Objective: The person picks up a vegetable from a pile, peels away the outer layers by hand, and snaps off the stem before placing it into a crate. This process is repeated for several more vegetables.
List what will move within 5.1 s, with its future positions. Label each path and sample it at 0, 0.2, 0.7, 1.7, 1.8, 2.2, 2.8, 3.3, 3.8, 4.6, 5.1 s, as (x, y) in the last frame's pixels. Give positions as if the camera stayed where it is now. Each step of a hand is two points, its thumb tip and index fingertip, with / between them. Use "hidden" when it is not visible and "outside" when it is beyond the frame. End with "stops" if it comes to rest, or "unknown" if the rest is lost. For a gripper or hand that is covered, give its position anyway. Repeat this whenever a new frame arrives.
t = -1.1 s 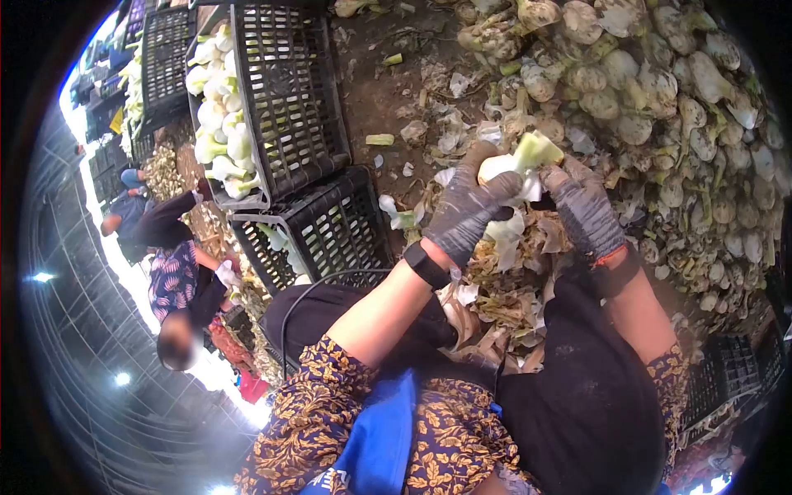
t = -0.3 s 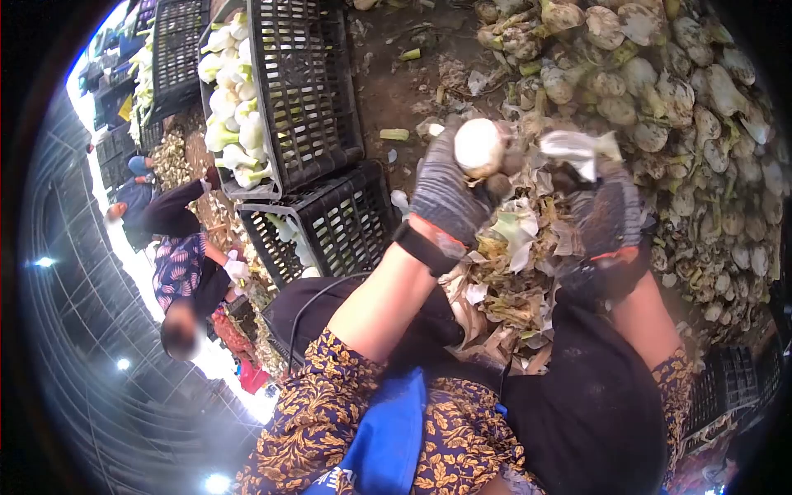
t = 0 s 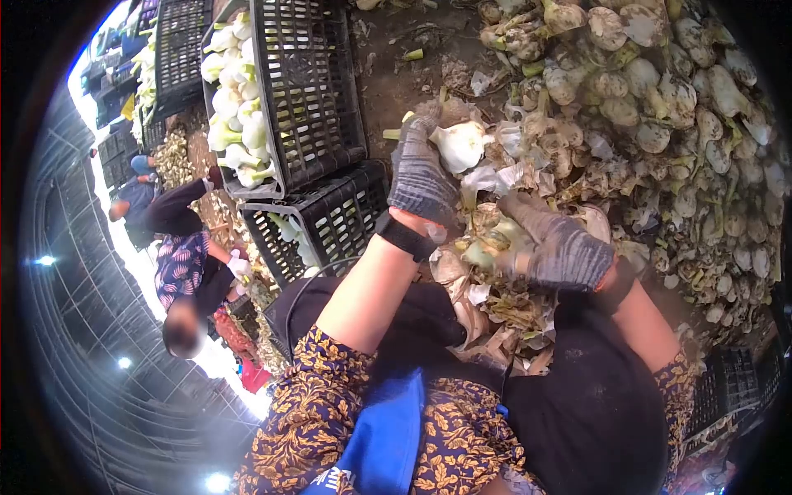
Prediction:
white garlic bulb with green stem: (460, 146) (482, 164) (511, 191) (513, 183) (514, 183) (511, 186) (511, 174) (484, 164) (498, 172) (505, 165) (510, 168)
left hand: (415, 109)/(444, 105) (447, 122)/(475, 127) (512, 181)/(509, 154) (496, 171)/(498, 150) (500, 181)/(502, 153) (500, 170)/(497, 146) (498, 154)/(503, 150) (463, 141)/(490, 139) (465, 135)/(493, 135) (472, 136)/(492, 140) (481, 138)/(498, 140)
right hand: (505, 247)/(513, 209) (520, 199)/(510, 198) (526, 190)/(523, 178) (530, 181)/(527, 176) (534, 180)/(530, 175) (545, 194)/(546, 177) (544, 187)/(544, 180) (514, 235)/(513, 227) (530, 180)/(511, 180) (522, 170)/(525, 169) (530, 174)/(522, 168)

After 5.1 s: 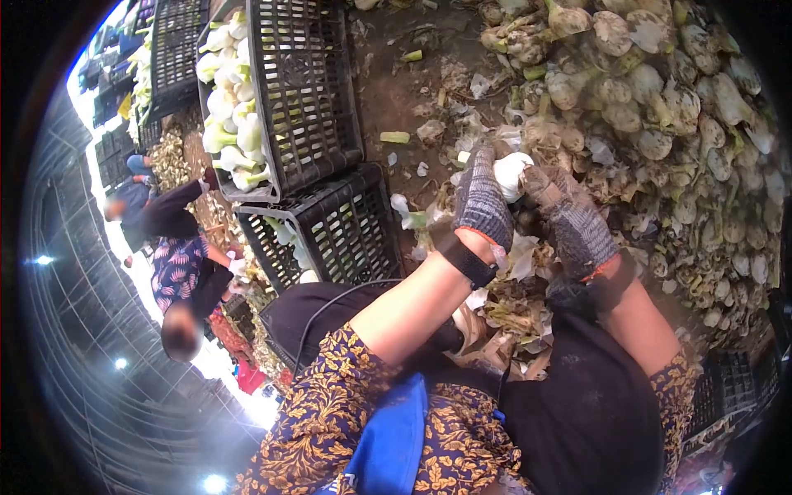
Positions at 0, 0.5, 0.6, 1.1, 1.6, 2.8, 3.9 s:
white garlic bulb with green stem: (511, 174) (513, 174) (513, 172) (500, 170) (376, 21) hidden hidden
dirty brown garlic bulb with stem: (365, 2) (365, 2) (365, 2) (365, 2) (365, 2) (409, 25) (566, 172)
left hand: (481, 143)/(499, 146) (483, 148)/(500, 151) (479, 145)/(498, 148) (474, 144)/(499, 149) outside/(369, 1) (417, 32)/(399, 18) (550, 180)/(555, 158)
right hand: (532, 182)/(523, 175) (530, 193)/(531, 185) (538, 194)/(543, 182) (524, 229)/(523, 214) (529, 210)/(531, 200) (560, 215)/(558, 210) (582, 190)/(579, 179)

